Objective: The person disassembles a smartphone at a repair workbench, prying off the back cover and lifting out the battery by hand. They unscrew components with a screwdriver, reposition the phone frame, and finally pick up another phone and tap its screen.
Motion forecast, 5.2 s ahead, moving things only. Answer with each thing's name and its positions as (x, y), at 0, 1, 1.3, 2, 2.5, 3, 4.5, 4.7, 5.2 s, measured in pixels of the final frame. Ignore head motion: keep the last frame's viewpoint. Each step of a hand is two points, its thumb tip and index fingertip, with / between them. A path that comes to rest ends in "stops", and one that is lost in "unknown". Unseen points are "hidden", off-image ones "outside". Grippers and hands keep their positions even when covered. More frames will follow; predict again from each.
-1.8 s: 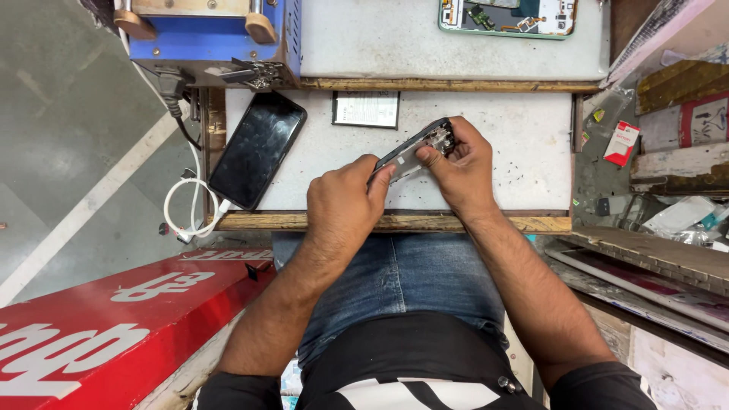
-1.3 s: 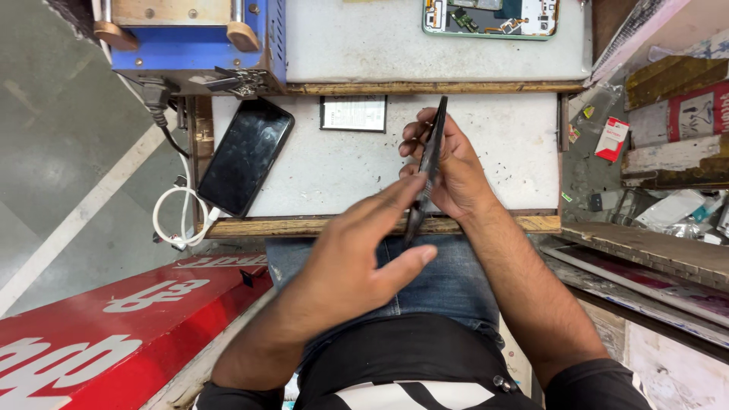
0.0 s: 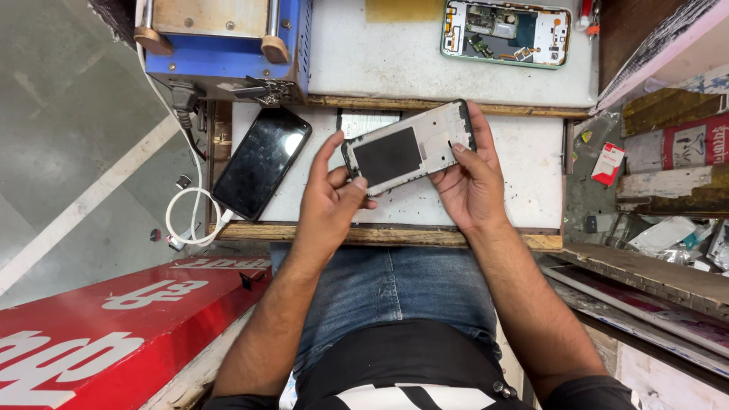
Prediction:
silver phone chassis with black rim: (409, 148) (406, 167) (385, 192) stops
green phone motherboard: (491, 22) (491, 22) (491, 22) (491, 22) (491, 22) (491, 22) outside (420, 97) (392, 125)
flat phone battery: (369, 120) (369, 120) (369, 120) (369, 120) (369, 120) (369, 120) (327, 119) (314, 120) (314, 120)
black smartphone: (262, 163) (262, 163) (262, 163) (262, 163) (262, 163) (241, 168) (230, 164) stops
white sliding work tray with wooden edge: (393, 174) (393, 174) (393, 174) (384, 172) (375, 189) (373, 182) stops
left hand: (360, 182)/(340, 137) (376, 145)/(375, 116) (303, 145)/(298, 127) (195, 103)/(193, 103) (196, 139)/(179, 132) (275, 185)/(249, 124) (327, 139)/(323, 124) (357, 148)/(353, 125) (381, 133)/(393, 100)
right hand: (455, 149)/(464, 107) (405, 238)/(411, 200) (470, 231)/(475, 212) (524, 203)/(562, 176) (521, 228)/(572, 195) (516, 106)/(520, 76) (524, 6)/(509, 16) (439, 100)/(426, 99) (419, 122)/(417, 102)

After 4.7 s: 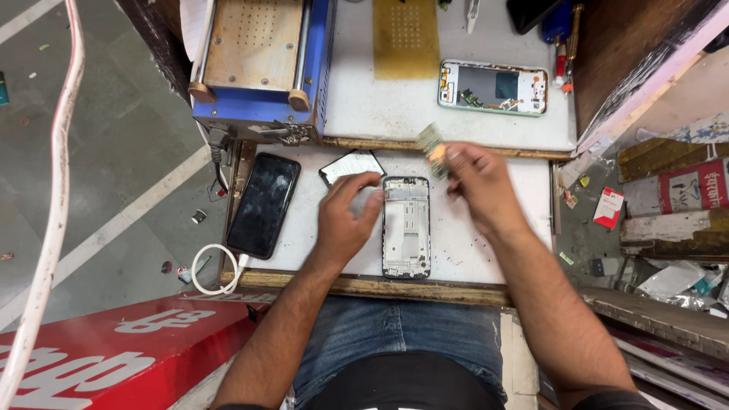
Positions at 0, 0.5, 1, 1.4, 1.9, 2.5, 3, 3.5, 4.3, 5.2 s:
green phone motherboard: (434, 151) (410, 175) (403, 193) (405, 198) (404, 198) (403, 198) (402, 200) (404, 202) stops
left hand: (379, 195)/(376, 176) (400, 182)/(410, 154) (392, 185)/(392, 178) (394, 190)/(392, 185) (390, 189)/(391, 183) (386, 209)/(386, 187) (387, 210)/(386, 188) (390, 210)/(388, 192) (399, 215)/(390, 196) (401, 212)/(392, 195)
right hand: (450, 153)/(439, 153) (434, 172)/(431, 155) (426, 192)/(427, 186) (427, 193)/(425, 187) (423, 192)/(423, 183) (425, 194)/(423, 183) (423, 201)/(420, 189) stops

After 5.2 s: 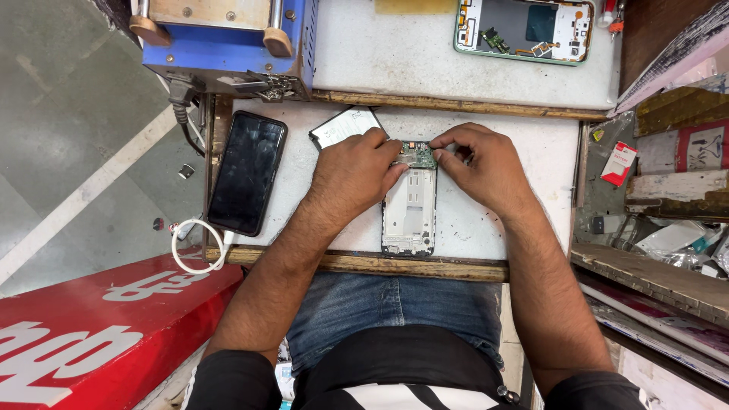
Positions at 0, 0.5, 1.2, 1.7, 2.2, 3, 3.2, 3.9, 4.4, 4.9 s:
small green charging board: (494, 40) (494, 40) (494, 40) (494, 40) (494, 40) (494, 40) (494, 40) (494, 40) (494, 40) (416, 142)
left hand: (406, 171)/(395, 149) (405, 173)/(407, 144) (388, 162)/(402, 152) (391, 174)/(409, 161) (392, 176)/(410, 161) (391, 185)/(399, 159) (398, 178)/(402, 157) (394, 159)/(402, 138) (468, 59)/(490, 36) (497, 41)/(512, 22)
right hand: (435, 156)/(435, 145) (424, 182)/(432, 149) (428, 168)/(432, 147) (431, 161)/(436, 146) (429, 159)/(443, 146) (456, 136)/(443, 128) (446, 155)/(430, 145) (448, 153)/(440, 137) (434, 160)/(438, 132) (431, 155)/(439, 130)

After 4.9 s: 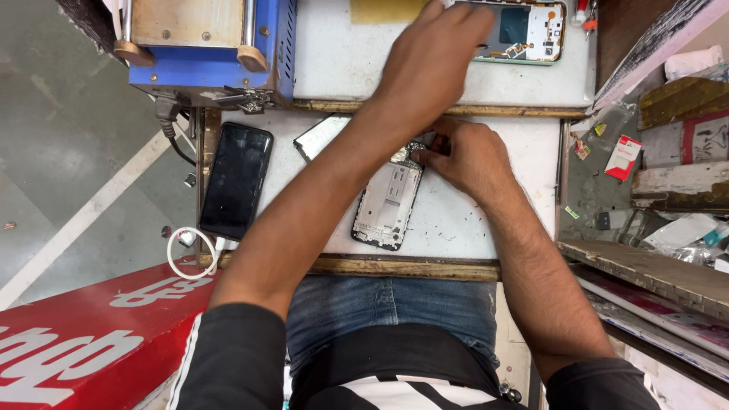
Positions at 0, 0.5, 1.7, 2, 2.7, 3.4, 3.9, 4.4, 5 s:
silver phone chassis with black rim: (390, 194) (389, 191) (396, 191) (396, 189) (396, 190) (393, 190) (391, 187) (394, 169) (393, 171)
small green charging board: (394, 154) (336, 236) (362, 231) (360, 225) (357, 216) (347, 208) (339, 202) (338, 209) (335, 208)
left hand: (472, 44)/(484, 24) (335, 231)/(333, 218) (360, 243)/(360, 226) (361, 245)/(360, 232) (360, 233)/(360, 225) (361, 237)/(356, 229) (340, 216)/(345, 208) (335, 215)/(335, 202) (336, 220)/(330, 198)
right hand: (416, 158)/(423, 133) (419, 153)/(420, 132) (380, 249)/(375, 227) (380, 247)/(375, 227) (380, 246)/(375, 233) (377, 250)/(371, 239) (387, 254)/(380, 220) (377, 248)/(370, 220) (381, 248)/(374, 218)

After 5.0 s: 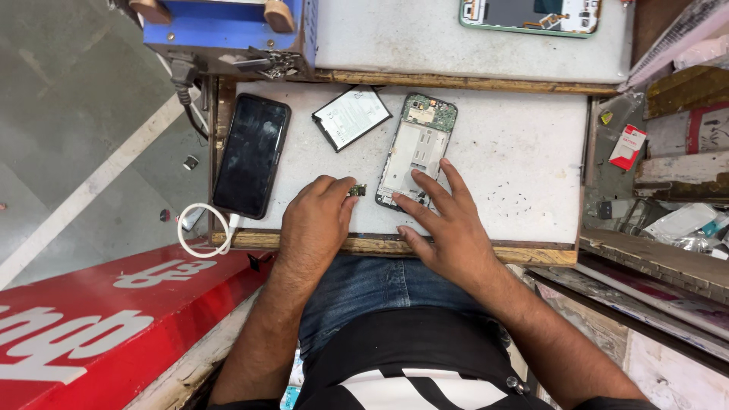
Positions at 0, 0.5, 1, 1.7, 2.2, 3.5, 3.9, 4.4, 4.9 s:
small green charging board: (355, 190) (424, 223) (427, 224) (424, 221) (419, 208) (418, 213) (418, 216) (420, 216) (424, 211)
left hand: (357, 202)/(350, 180) (408, 221)/(412, 201) (408, 218)/(410, 200) (403, 220)/(404, 202) (399, 221)/(399, 207) (398, 219)/(405, 204) (397, 219)/(406, 207) (392, 220)/(405, 213) (402, 220)/(410, 206)
right hand: (402, 230)/(395, 200) outside outside (435, 225)/(436, 204) (424, 220)/(425, 202) (424, 222)/(425, 206) (420, 227)/(421, 212) (424, 229)/(423, 216) (483, 164)/(478, 160)

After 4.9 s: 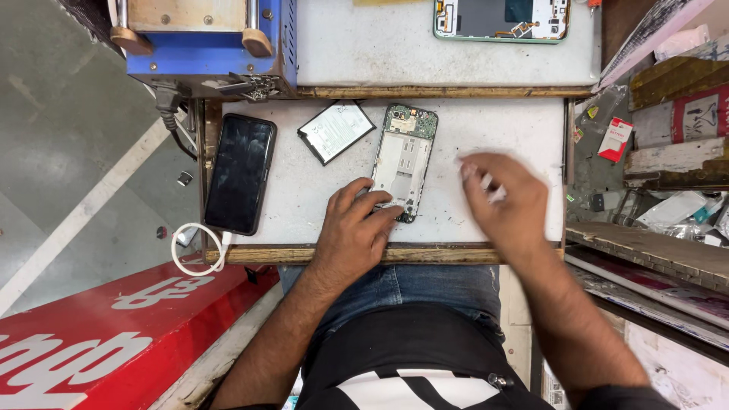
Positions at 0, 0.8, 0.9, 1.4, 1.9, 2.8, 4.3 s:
flat phone battery: (336, 131) (336, 131) (336, 131) (342, 139) (322, 170) (360, 208) (399, 181)
mint green phone back cover: (501, 14) outside outside (519, 10) stops
left hand: (391, 225)/(398, 211) (385, 209)/(387, 200) (369, 192)/(368, 177) (338, 159)/(310, 101) (333, 169)/(304, 129) (368, 198)/(356, 163) (403, 201)/(397, 174)
right hand: (464, 167)/(459, 163) (484, 25)/(491, 25) (485, 23)/(491, 20) (433, 135)/(422, 119) (448, 138)/(426, 123) (419, 149)/(419, 129) (421, 149)/(424, 137)

